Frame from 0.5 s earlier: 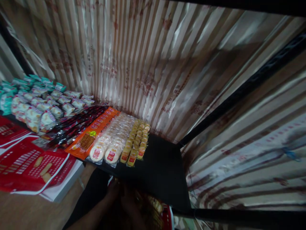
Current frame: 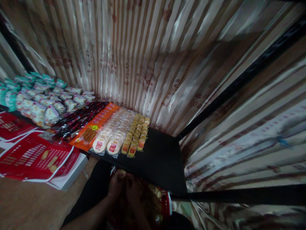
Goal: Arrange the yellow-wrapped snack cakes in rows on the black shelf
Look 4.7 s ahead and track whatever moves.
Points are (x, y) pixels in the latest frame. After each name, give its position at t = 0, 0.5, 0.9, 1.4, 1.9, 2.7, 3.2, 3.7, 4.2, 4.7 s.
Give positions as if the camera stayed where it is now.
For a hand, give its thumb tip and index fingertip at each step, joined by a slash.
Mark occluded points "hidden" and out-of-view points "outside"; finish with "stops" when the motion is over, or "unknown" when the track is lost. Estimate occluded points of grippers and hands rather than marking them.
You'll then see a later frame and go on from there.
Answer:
yellow-wrapped snack cake: (122, 174) (125, 185) (135, 182) (144, 164) (142, 149) stops
left hand: (124, 178)/(124, 178) (124, 188)/(121, 184) (132, 188)/(129, 182) (138, 177)/(141, 168) (141, 165)/(143, 158) (140, 163)/(142, 156) (131, 194)/(136, 190) (125, 200)/(130, 185) (131, 192)/(135, 183) (134, 194)/(139, 187)
right hand: (129, 181)/(125, 176) (126, 192)/(125, 190) (134, 192)/(134, 183) (145, 166)/(146, 161) (143, 152)/(144, 148) (143, 155)/(144, 150) (140, 191)/(137, 185) (139, 202)/(134, 192) (137, 198)/(136, 192) (142, 191)/(141, 184)

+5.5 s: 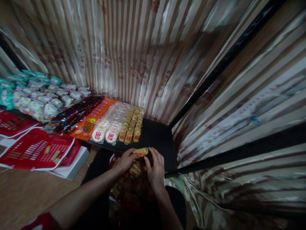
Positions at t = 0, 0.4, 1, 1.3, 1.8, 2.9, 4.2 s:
yellow-wrapped snack cake: (141, 153) (147, 151) (155, 139) (155, 122) (149, 116) (146, 114) (146, 115)
left hand: (137, 154)/(139, 154) (143, 150)/(143, 153) (146, 148)/(149, 144) (153, 135)/(154, 129) (149, 128)/(150, 123) (147, 118)/(146, 117) (143, 111)/(141, 107)
right hand: (147, 157)/(149, 148) (150, 153)/(155, 146) (157, 139)/(159, 137) (155, 124)/(156, 122) (149, 118)/(151, 116) (147, 120)/(148, 115) (146, 119)/(148, 116)

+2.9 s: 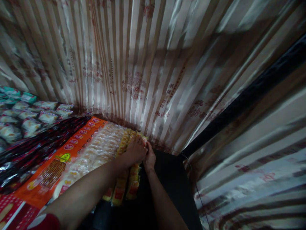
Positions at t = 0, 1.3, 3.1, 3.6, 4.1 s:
left hand: (146, 150)/(144, 146) (139, 138)/(136, 131) (133, 147)/(132, 139) (135, 146)/(133, 138) (135, 145)/(133, 135)
right hand: (145, 150)/(147, 142) (144, 148)/(146, 143) (145, 149)/(140, 142) unknown

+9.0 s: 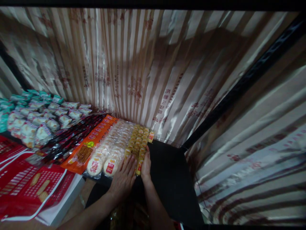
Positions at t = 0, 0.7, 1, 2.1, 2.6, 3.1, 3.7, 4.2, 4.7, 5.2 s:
left hand: (134, 175)/(138, 161) (137, 192)/(141, 179) (140, 187)/(143, 172) (143, 183)/(145, 170) (145, 180)/(146, 168) (147, 181)/(146, 166) (149, 182)/(149, 168) unknown
right hand: (148, 152)/(147, 146) (146, 160)/(147, 155) (144, 159)/(144, 154) (152, 147)/(149, 142) unknown

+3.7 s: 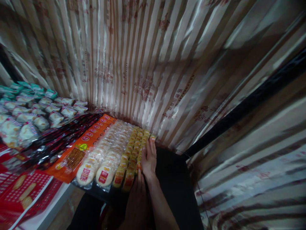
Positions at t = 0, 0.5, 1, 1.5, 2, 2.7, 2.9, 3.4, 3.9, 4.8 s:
yellow-wrapped snack cake: (139, 165) (139, 165) (139, 165) (139, 165) (139, 165) (138, 167) (138, 167) (136, 171) stops
right hand: (144, 149)/(146, 140) (142, 149)/(143, 141) (144, 140)/(143, 137) (144, 136)/(144, 133) (147, 135)/(146, 132) (140, 163)/(145, 150) unknown

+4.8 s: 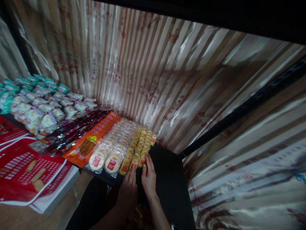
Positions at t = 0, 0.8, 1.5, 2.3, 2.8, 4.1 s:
left hand: (134, 184)/(137, 170) (135, 184)/(137, 171) (135, 183)/(138, 169) (137, 183)/(137, 170) (136, 183)/(138, 170) (126, 182)/(128, 170)
right hand: (145, 165)/(146, 156) (139, 146)/(140, 143) (140, 140)/(140, 138) unknown

